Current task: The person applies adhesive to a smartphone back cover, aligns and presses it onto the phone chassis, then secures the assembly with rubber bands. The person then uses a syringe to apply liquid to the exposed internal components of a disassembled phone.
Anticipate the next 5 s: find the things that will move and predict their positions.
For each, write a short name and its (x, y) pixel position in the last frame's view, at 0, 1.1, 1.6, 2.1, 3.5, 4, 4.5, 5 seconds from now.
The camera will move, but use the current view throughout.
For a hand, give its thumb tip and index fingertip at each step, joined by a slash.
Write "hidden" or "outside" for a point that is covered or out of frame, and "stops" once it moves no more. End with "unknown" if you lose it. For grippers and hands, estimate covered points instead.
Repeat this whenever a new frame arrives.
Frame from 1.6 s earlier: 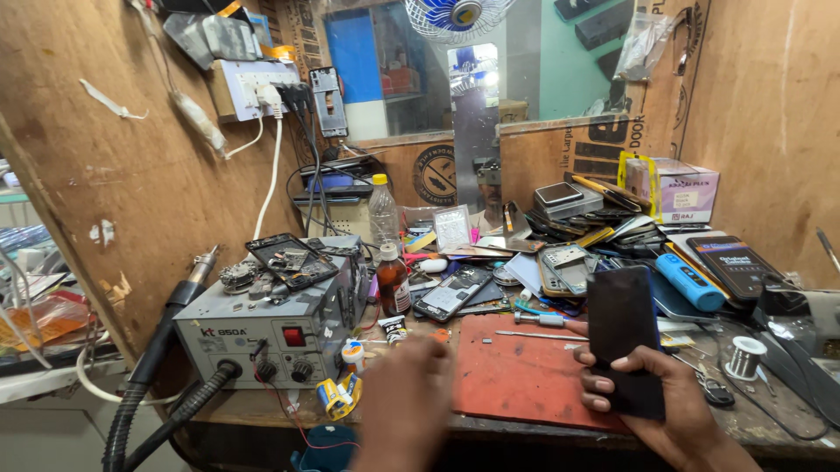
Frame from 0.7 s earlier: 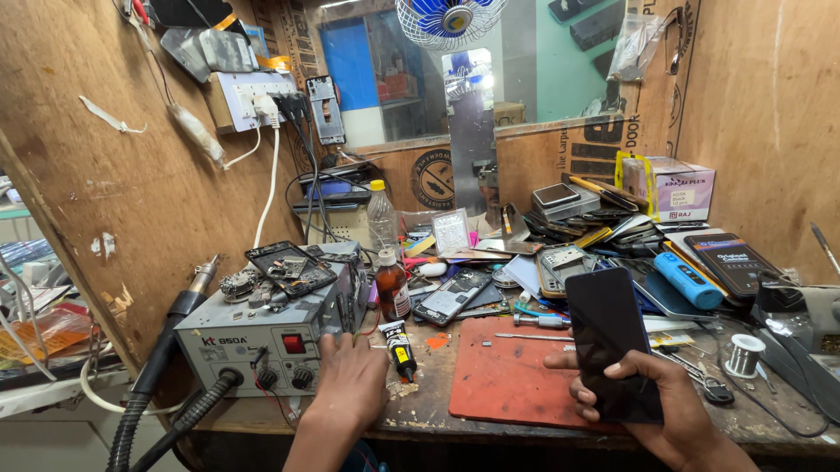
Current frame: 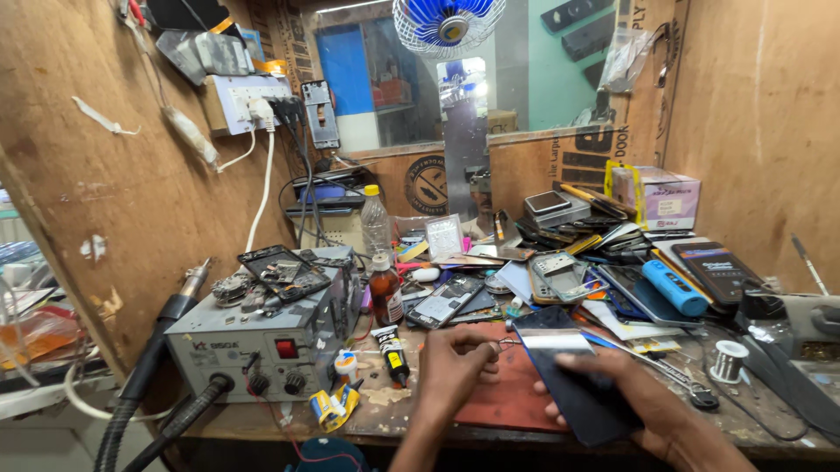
blue smartphone with black screen: (575, 374) (568, 374) (563, 377) (568, 375) (587, 354) (562, 324) (557, 321) (590, 294)
left hand: (496, 343)/(497, 342) (494, 336)/(497, 336) (493, 338)/(494, 342) (505, 334)/(506, 333) (568, 381)/(552, 406) (548, 351)/(539, 378) (533, 348)/(531, 391) (493, 303)/(483, 307)
right hand: (564, 363)/(552, 366) (551, 358)/(554, 364) (539, 367)/(544, 368) (545, 364)/(550, 368) (585, 337)/(577, 331) (568, 363)/(555, 362) (562, 359)/(560, 376) (579, 347)/(567, 372)

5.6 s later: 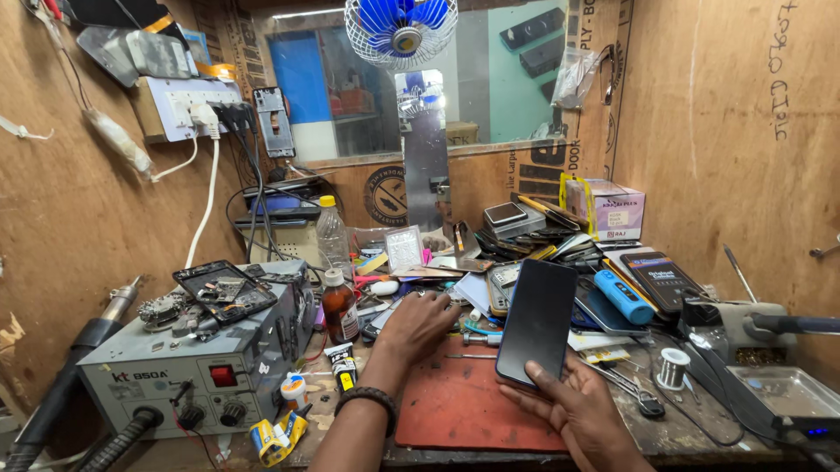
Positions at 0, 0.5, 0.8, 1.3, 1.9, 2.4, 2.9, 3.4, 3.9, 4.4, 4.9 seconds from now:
blue smartphone with black screen: (537, 324) (534, 335) (536, 334) (516, 351) (531, 351) (538, 371) (535, 379) (546, 377) (504, 439) (538, 373) (558, 362)
pink rubber band: hidden hidden hidden hidden hidden hidden hidden (500, 362) (496, 403) (520, 346) (535, 331)
left hand: (443, 326)/(447, 318) (438, 328)/(435, 331) (435, 325)/(437, 327) (446, 320)/(445, 318) (456, 336)/(425, 342) (456, 333)/(445, 337) (505, 345)/(507, 349) (469, 342)/(481, 357) (500, 349)/(516, 331) (464, 336)/(461, 302) (466, 378)/(472, 399)
right hand: (535, 364)/(526, 351) (528, 369)/(526, 344) (527, 368)/(525, 342) (529, 384)/(511, 369) (544, 382)/(524, 346) (540, 350)/(528, 351) (532, 357)/(516, 347) (546, 355)/(532, 362) (510, 449)/(497, 430) (534, 354)/(524, 339) (547, 336)/(532, 339)

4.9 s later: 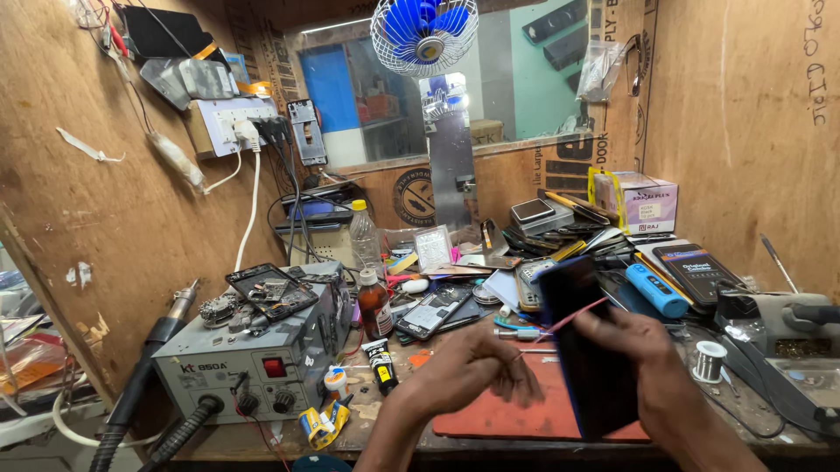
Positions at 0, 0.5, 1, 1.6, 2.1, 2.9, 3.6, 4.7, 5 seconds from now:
blue smartphone with black screen: (591, 347) (583, 354) (561, 367) (545, 372) (547, 376) (545, 382) (507, 348) (531, 361) (539, 350)
pink rubber band: (567, 319) (563, 335) (538, 345) (522, 347) (519, 342) (523, 346) (498, 337) (500, 355) (501, 348)
left hand: (501, 364)/(508, 383) (508, 311)/(512, 273) (538, 343)/(509, 305) (495, 312)/(505, 319) (500, 357)/(498, 308) (495, 357)/(493, 317) (493, 334)/(479, 320) (493, 338)/(487, 336) (456, 326)/(458, 317)
right hand: (578, 322)/(564, 326) (572, 338)/(573, 329) (542, 366)/(548, 344) (525, 358)/(527, 352) (542, 345)/(534, 339) (542, 362)/(538, 337) (509, 363)/(504, 325) (535, 375)/(542, 348) (554, 359)/(558, 340)

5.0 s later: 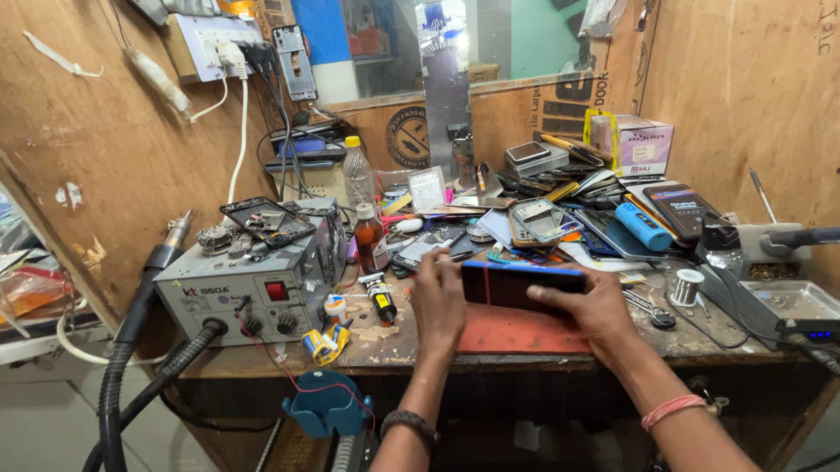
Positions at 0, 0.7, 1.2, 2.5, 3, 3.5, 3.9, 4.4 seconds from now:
blue smartphone with black screen: (522, 285) (578, 274) (574, 303) (557, 323) (568, 349) (540, 331) (588, 285) (564, 293)
pink rubber band: (487, 283) (549, 293) (577, 327) (574, 349) (584, 362) (575, 351) (613, 322) (582, 327)
yellow rubber band: hidden hidden hidden (502, 243) (539, 287) (503, 295) (555, 257) (505, 257)
left hand: (443, 263)/(446, 255) (486, 301)/(480, 300) (490, 273)/(483, 277) (506, 254)/(499, 222) (543, 289)/(540, 275) (519, 277)/(522, 275) (525, 258)/(544, 273) (504, 252)/(505, 227)
right hand: (536, 292)/(541, 276) (597, 259)/(601, 249) (574, 273)/(557, 272) (539, 289)/(522, 290) (535, 316)/(515, 308) (529, 321)/(515, 319) (598, 252)/(574, 294) (563, 256)/(562, 289)

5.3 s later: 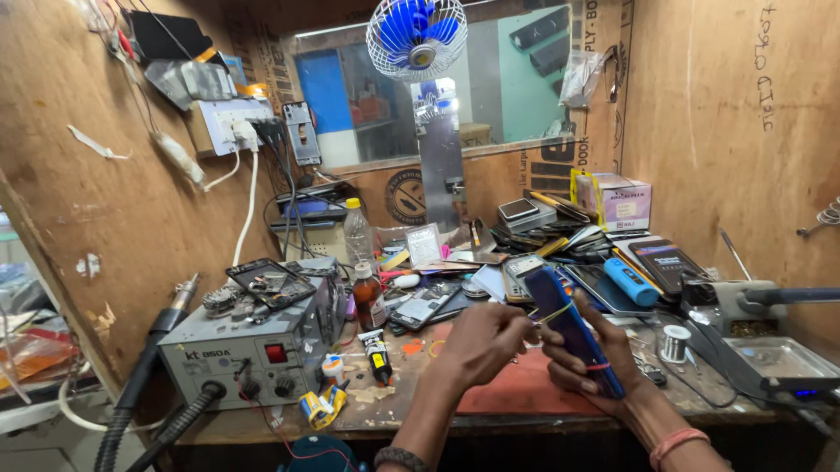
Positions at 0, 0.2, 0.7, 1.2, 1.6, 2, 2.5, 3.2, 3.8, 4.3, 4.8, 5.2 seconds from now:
blue smartphone with black screen: (574, 330) (581, 327) (531, 349) (510, 374) (508, 365) (505, 367) (502, 369) (511, 344) (535, 357) (535, 367) (540, 371) (533, 378)
pink rubber band: (597, 367) (597, 364) (546, 381) (533, 405) (524, 381) (518, 386) (533, 387) (538, 362) (547, 386) (553, 394) (556, 398) (549, 405)
yellow rubber band: (551, 316) (552, 312) (507, 319) (489, 349) (483, 340) (484, 326) (478, 353) (489, 320) (513, 324) (510, 337) (511, 340) (506, 349)
yellow rubber band: (437, 349) (437, 349) hidden hidden hidden hidden hidden hidden hidden (483, 303) (491, 310) (483, 308)
left hand: (514, 317)/(523, 337) (501, 312)/(496, 340) (478, 300)/(467, 284) (498, 307)/(486, 320) (474, 305)/(460, 297) (506, 321)/(471, 309) (480, 299)/(493, 330) (448, 286)/(468, 297) (449, 334)/(442, 336) (487, 297)/(492, 309) (493, 312)/(498, 312) (476, 287)/(488, 305)
right hand: (581, 294)/(563, 342) (588, 289)/(566, 338) (517, 325)/(514, 334) (486, 379)/(490, 364) (501, 342)/(495, 341) (517, 356)/(504, 328) (520, 353)/(515, 344) (532, 332)/(512, 320) (525, 317)/(513, 322) (517, 321)/(507, 322) (519, 321)/(510, 334) (514, 329)/(508, 342)

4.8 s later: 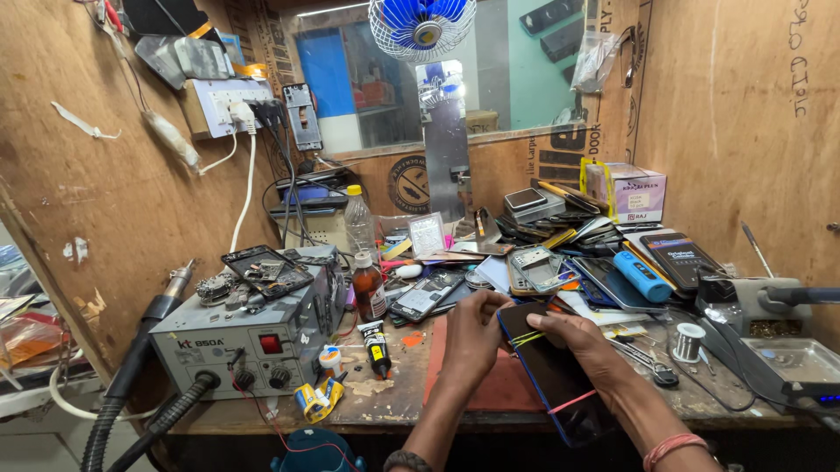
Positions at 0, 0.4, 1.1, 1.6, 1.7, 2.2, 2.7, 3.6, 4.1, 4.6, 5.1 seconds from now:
blue smartphone with black screen: (556, 372) (549, 379) (552, 339) (554, 338) (551, 333) (530, 284) (514, 247) (517, 255) stops
pink rubber band: (572, 401) (564, 407) (549, 353) (552, 358) (547, 352) hidden hidden (521, 261) stops
yellow rubber band: (526, 338) (520, 348) (559, 308) (556, 302) (557, 299) (532, 267) (513, 243) stops
yellow rubber band: (504, 305) (496, 303) (559, 345) (556, 336) (553, 331) hidden hidden (517, 253) stops
disassembled phone with exposed internals: (427, 295) (427, 295) (427, 295) (427, 295) (427, 295) (427, 295) (427, 295) (446, 282) (445, 266) (483, 271) (512, 334)
left hand: (506, 307)/(511, 308) (489, 281)/(501, 300) (546, 392)/(539, 383) (544, 358)/(532, 353) (536, 349)/(527, 345) (474, 266)/(478, 259) (523, 269)/(526, 261) (445, 304)/(422, 287) (458, 286)/(402, 259) (481, 315)/(449, 270) (494, 376)/(487, 320)
right hand: (534, 318)/(524, 331) (528, 326)/(521, 339) (571, 300)/(558, 308) (573, 296)/(559, 298) (573, 296)/(558, 297) (550, 302)/(538, 299) (552, 302)/(540, 300) (585, 298)/(564, 299) (595, 293)/(567, 301) stops

